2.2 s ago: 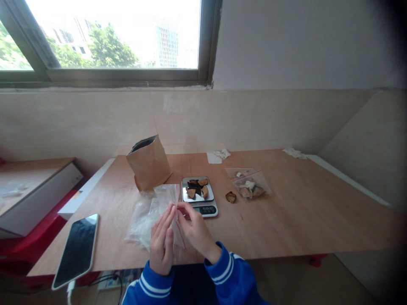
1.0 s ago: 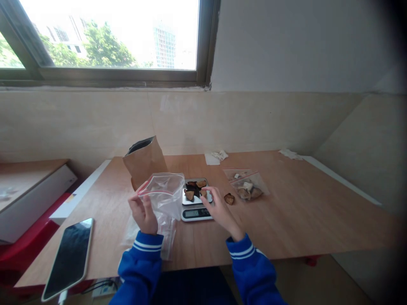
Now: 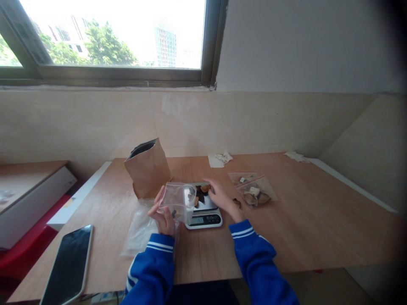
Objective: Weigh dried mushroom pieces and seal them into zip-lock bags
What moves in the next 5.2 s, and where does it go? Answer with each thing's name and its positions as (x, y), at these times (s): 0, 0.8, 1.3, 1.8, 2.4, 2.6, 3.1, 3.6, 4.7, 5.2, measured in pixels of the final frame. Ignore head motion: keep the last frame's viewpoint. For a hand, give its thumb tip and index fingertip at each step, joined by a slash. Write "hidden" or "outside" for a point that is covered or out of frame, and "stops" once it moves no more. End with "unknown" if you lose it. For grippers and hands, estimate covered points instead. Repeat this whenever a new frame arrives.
clear zip-lock bag with red seal: (177, 202) (173, 202) (168, 202) (168, 203) (168, 204) (170, 205) (168, 203) (184, 204) (198, 231) (213, 233)
handful of dried mushroom pieces: (198, 197) (198, 197) (197, 194) (195, 176) (174, 184) (178, 185) (166, 199) (182, 206) (203, 236) (213, 238)
left hand: (167, 209)/(161, 206) (161, 208)/(157, 203) (155, 209)/(148, 203) unknown
right hand: (209, 188)/(201, 180) (200, 182)/(194, 177) (193, 196)/(192, 184) (187, 179)/(191, 168) (168, 183)/(168, 182) (167, 185)/(171, 185) (173, 187)/(172, 185) (198, 206)/(203, 200) (224, 214)/(219, 207) (230, 223)/(226, 220)

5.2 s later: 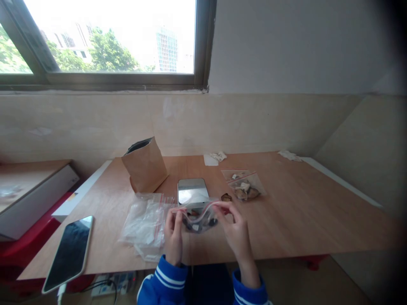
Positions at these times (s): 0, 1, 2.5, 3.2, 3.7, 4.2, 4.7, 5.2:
clear zip-lock bag with red seal: (198, 219) (194, 220) (195, 222) (195, 223) (195, 224) (194, 227) stops
handful of dried mushroom pieces: (198, 223) (192, 223) (193, 224) (193, 225) (194, 226) (194, 229) stops
left hand: (181, 211)/(186, 209) (173, 211)/(174, 209) (178, 216)/(178, 214) (182, 217)/(182, 214) (181, 217)/(180, 216) (186, 221)/(185, 219) (186, 222)/(185, 222) (188, 222)/(188, 221)
right hand: (213, 210)/(211, 208) (219, 208)/(214, 206) (215, 211)/(215, 210) (212, 213)/(210, 208) (210, 214)/(210, 213) (208, 217)/(204, 214) (207, 217)/(206, 219) (203, 220)/(202, 218)

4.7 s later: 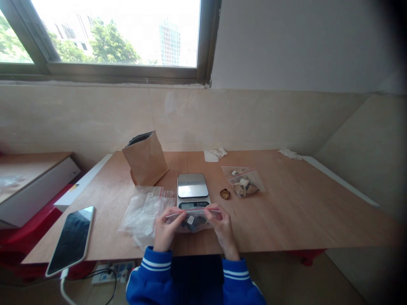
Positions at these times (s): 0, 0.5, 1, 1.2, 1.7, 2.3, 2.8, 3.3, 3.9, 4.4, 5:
clear zip-lock bag with red seal: (193, 221) (193, 222) (193, 222) (190, 223) (192, 222) (187, 225) (181, 225) (182, 223) (246, 201) (255, 199) (255, 199)
brown paper pouch: (145, 160) (145, 160) (145, 160) (145, 160) (145, 160) (145, 160) (145, 160) (145, 160) (145, 160) (145, 160) (156, 172)
round dark-rimmed mushroom slice: (225, 194) (225, 194) (225, 194) (225, 194) (225, 194) (225, 194) (225, 194) (225, 194) (225, 194) (211, 187) (194, 179)
handful of dried mushroom pieces: (193, 223) (193, 224) (193, 224) (190, 225) (192, 224) (187, 227) (181, 227) (181, 227) (245, 205) (252, 202) (252, 202)
left hand: (185, 214)/(184, 214) (187, 214)/(187, 214) (186, 214)/(187, 214) (187, 217)/(187, 216) (188, 214)/(187, 213) (186, 215)/(185, 215) (178, 213)/(178, 213) (163, 206)/(176, 216) (123, 196)/(125, 190) (151, 182)/(135, 170) (148, 188)/(145, 179)
right hand: (205, 210)/(205, 212) (202, 213)/(201, 211) (200, 212)/(200, 214) (197, 217)/(196, 214) (196, 213)/(196, 212) (189, 212)/(188, 214) (182, 213)/(182, 213) (199, 208)/(186, 214) (267, 182)/(261, 185) (222, 198)/(216, 193) (197, 180)/(191, 171)

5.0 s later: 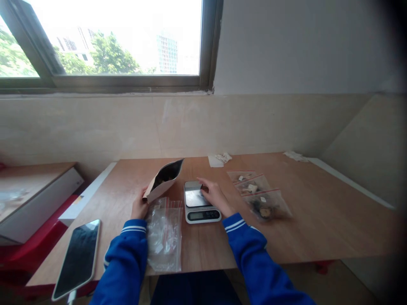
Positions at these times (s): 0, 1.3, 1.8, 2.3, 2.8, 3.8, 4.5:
brown paper pouch: (163, 181) (169, 200) (168, 197) (165, 185) (162, 180) stops
small bunch of dried mushroom slices: hidden hidden (183, 202) (209, 183) (205, 196) stops
right hand: (205, 188)/(199, 178) (166, 205)/(158, 195) (183, 205)/(176, 202) (207, 189)/(211, 184) (204, 198)/(203, 194) (211, 199)/(212, 192) (214, 200)/(205, 193)

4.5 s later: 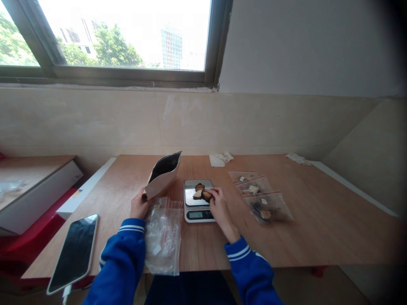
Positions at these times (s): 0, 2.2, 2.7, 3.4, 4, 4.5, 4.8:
brown paper pouch: (163, 177) (168, 197) (168, 188) (156, 170) stops
light tan mushroom piece: hidden hidden (177, 194) (177, 217) stops
brown mushroom chunk: hidden hidden hidden (194, 198) (196, 205) (196, 205) (193, 212)

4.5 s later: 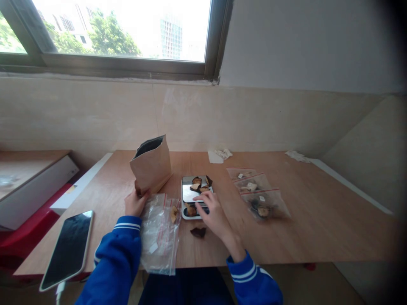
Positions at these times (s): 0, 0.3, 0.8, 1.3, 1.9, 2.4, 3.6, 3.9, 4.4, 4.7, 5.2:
brown paper pouch: (152, 165) (152, 166) (153, 165) (152, 165) (153, 166) (152, 165) (143, 163) stops
light tan mushroom piece: (174, 213) (174, 213) (174, 213) (174, 213) (174, 213) (173, 215) (208, 194) stops
brown mushroom chunk: (191, 210) (189, 211) (192, 195) stops
dark mushroom piece: (198, 232) (198, 232) (198, 232) (206, 216) (204, 200) (202, 197) stops
left hand: (150, 190)/(145, 190) (150, 190)/(146, 190) (150, 190)/(146, 189) (150, 190)/(145, 188) (150, 190)/(145, 189) (150, 190)/(145, 188) (145, 188)/(134, 184) (147, 189)/(131, 182) (129, 194)/(125, 190) (173, 234)/(177, 226) (175, 238)/(178, 228)
right hand: (200, 201)/(196, 198) (189, 213)/(184, 207) (200, 210)/(195, 202) (204, 217)/(198, 216) (201, 201)/(194, 197) (172, 224)/(168, 221) (212, 193)/(207, 188) (217, 193)/(213, 187) (226, 194)/(220, 189) (221, 184)/(215, 178) (219, 186)/(213, 179)

